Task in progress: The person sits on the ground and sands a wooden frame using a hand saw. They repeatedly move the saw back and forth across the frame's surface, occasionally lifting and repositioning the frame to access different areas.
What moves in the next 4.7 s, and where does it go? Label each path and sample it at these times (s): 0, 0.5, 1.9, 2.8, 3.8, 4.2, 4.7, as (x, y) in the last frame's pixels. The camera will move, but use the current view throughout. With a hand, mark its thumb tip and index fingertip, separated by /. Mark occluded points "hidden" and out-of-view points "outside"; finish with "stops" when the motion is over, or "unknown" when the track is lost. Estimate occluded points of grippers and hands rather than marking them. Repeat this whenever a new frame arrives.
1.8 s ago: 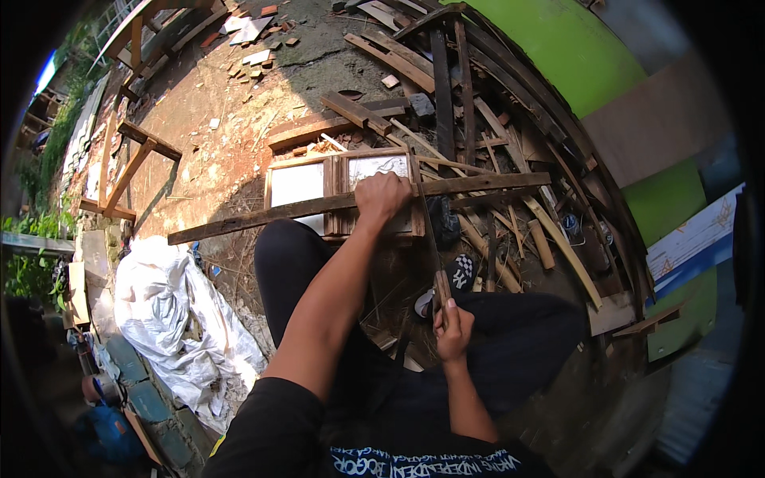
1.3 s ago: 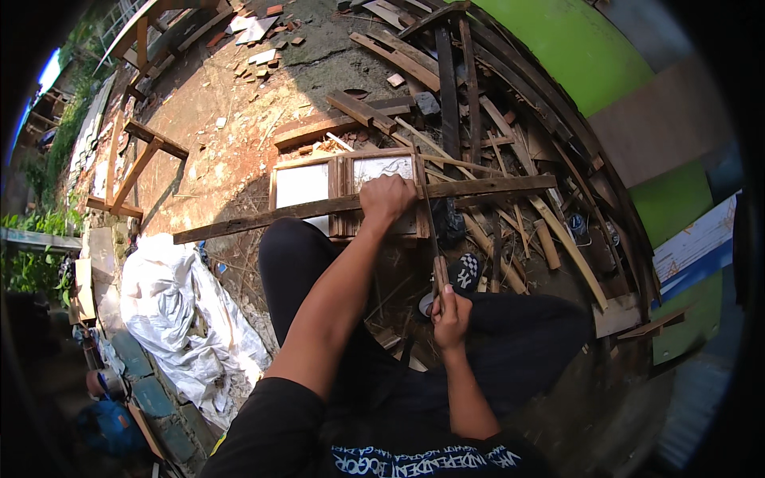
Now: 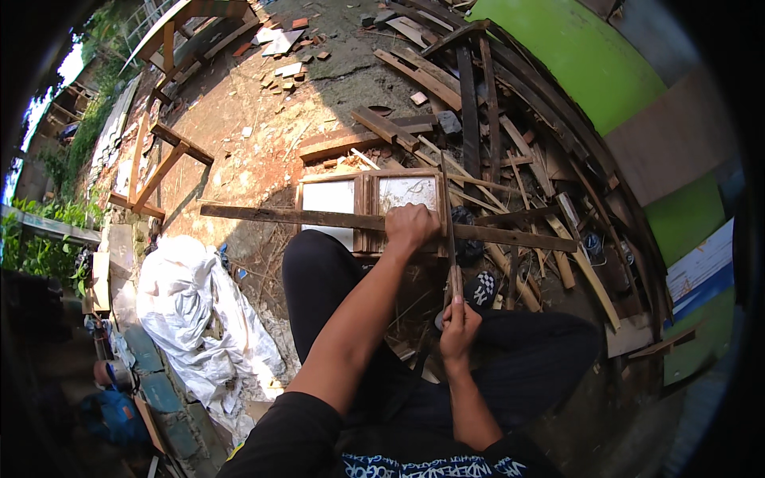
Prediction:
hand saw with wooden handle: (453, 251) (460, 259) (453, 290) (451, 277) (455, 271) (456, 273) (456, 257)
right hand: (461, 298)/(447, 322) (466, 306)/(452, 331) (458, 336)/(446, 359) (459, 315)/(446, 338) (465, 315)/(452, 338) (468, 314)/(454, 337) (466, 302)/(453, 326)

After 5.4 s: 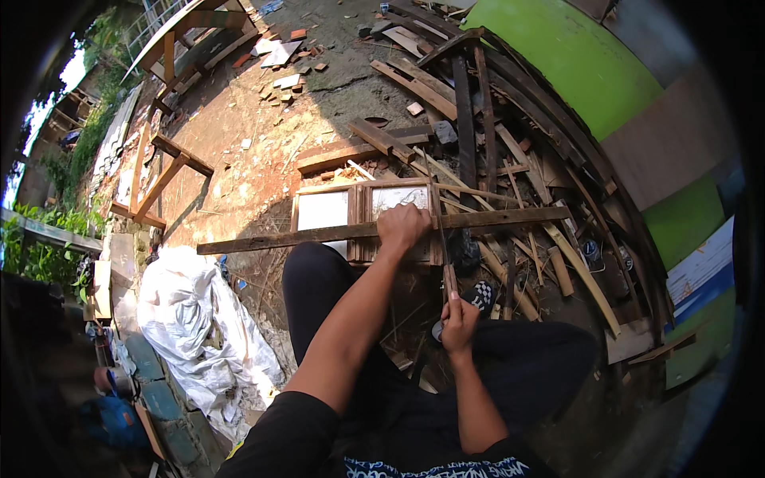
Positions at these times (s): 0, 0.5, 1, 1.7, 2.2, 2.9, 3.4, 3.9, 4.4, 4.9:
hand saw with wooden handle: (446, 251) (448, 270) (449, 265) (446, 238) (445, 249) (451, 269) (450, 269) (446, 276) (448, 276) (450, 269)
right hand: (458, 293)/(446, 318) (459, 313)/(446, 337) (457, 307)/(446, 331) (457, 272)/(446, 297) (458, 286)/(446, 311) (462, 311)/(451, 336) (460, 308)/(448, 332) (455, 321)/(445, 345) (455, 320)/(445, 344) (468, 309)/(449, 332)

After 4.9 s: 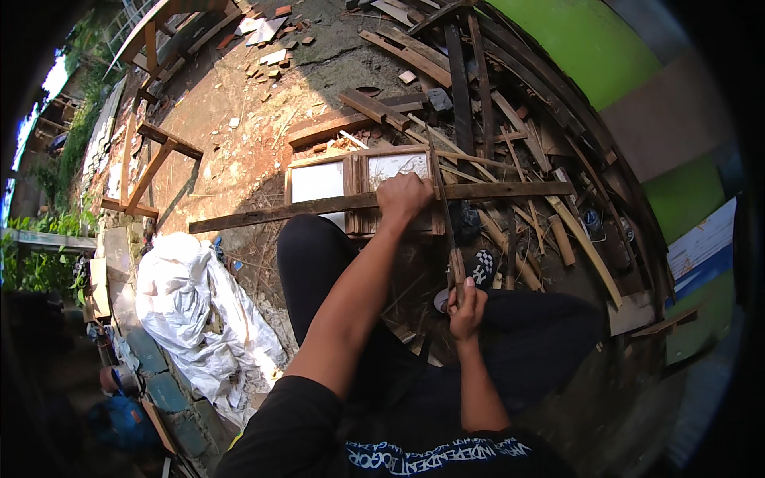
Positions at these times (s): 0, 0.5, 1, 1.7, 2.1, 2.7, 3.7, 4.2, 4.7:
hand saw with wooden handle: (452, 237) (450, 231) (453, 221) (456, 254) (453, 246) (455, 247) (448, 225) (444, 225) (442, 215)
right hand: (472, 278)/(453, 302) (472, 271)/(453, 295) (473, 264)/(455, 289) (476, 298)/(458, 323) (472, 290)/(455, 316) (474, 294)/(458, 317) (463, 266)/(449, 289) (455, 267)/(444, 290) (456, 254)/(443, 279)

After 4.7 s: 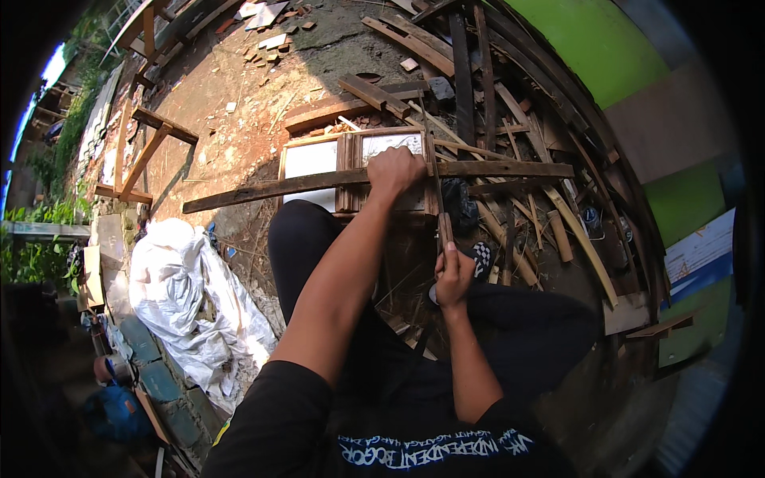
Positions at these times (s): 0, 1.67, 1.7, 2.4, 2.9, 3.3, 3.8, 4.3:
hand saw with wooden handle: (441, 206) (448, 254) (447, 238) (448, 226) (450, 237) (446, 207) (445, 217) (443, 244)
right hand: (454, 247)/(440, 272) (460, 297)/(444, 319) (460, 286)/(443, 307) (458, 270)/(440, 291) (462, 286)/(441, 304) (462, 249)/(443, 270) (462, 262)/(442, 287) (457, 291)/(437, 313)

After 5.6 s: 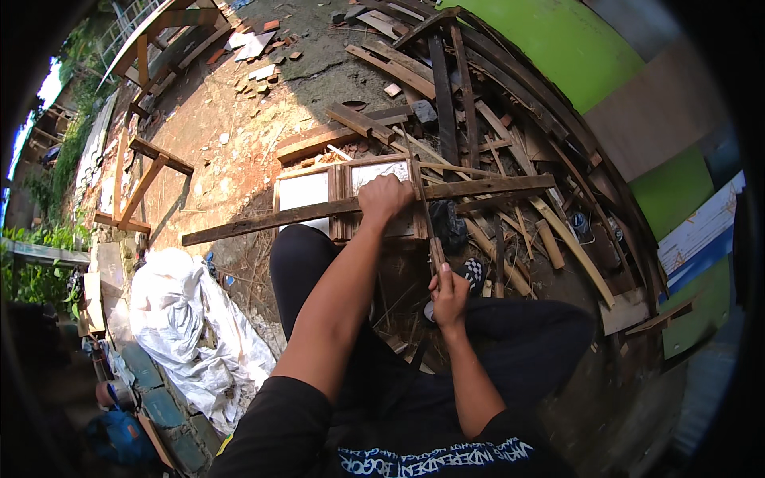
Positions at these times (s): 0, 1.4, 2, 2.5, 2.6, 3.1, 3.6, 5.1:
hand saw with wooden handle: (432, 228) (433, 234) (438, 255) (436, 265) (440, 291) (434, 277) (436, 273) (435, 245)
right hand: (446, 268)/(433, 292) (449, 271)/(435, 296) (455, 301)/(439, 326) (451, 310)/(437, 335) (455, 335)/(440, 357) (450, 321)/(435, 346) (451, 319)/(438, 343) (453, 284)/(433, 309)

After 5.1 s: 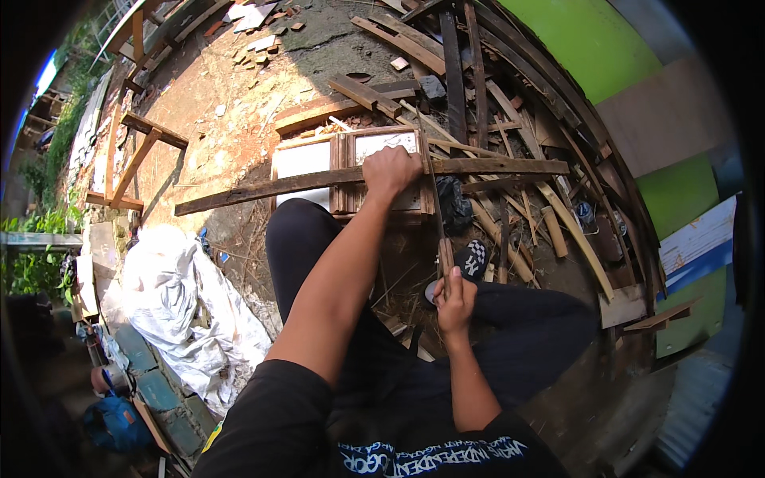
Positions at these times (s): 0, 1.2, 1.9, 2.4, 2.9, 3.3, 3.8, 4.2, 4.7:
hand saw with wooden handle: (441, 226) (445, 275) (441, 217) (440, 218) (440, 228) (444, 214) (440, 209) (444, 222) (442, 226)
right hand: (459, 268)/(437, 292) (459, 324)/(458, 300) (451, 257)/(452, 235) (453, 257)/(453, 233) (457, 273)/(453, 249) (462, 253)/(458, 231) (458, 251)/(454, 229) (460, 264)/(456, 243) (459, 266)/(455, 244)

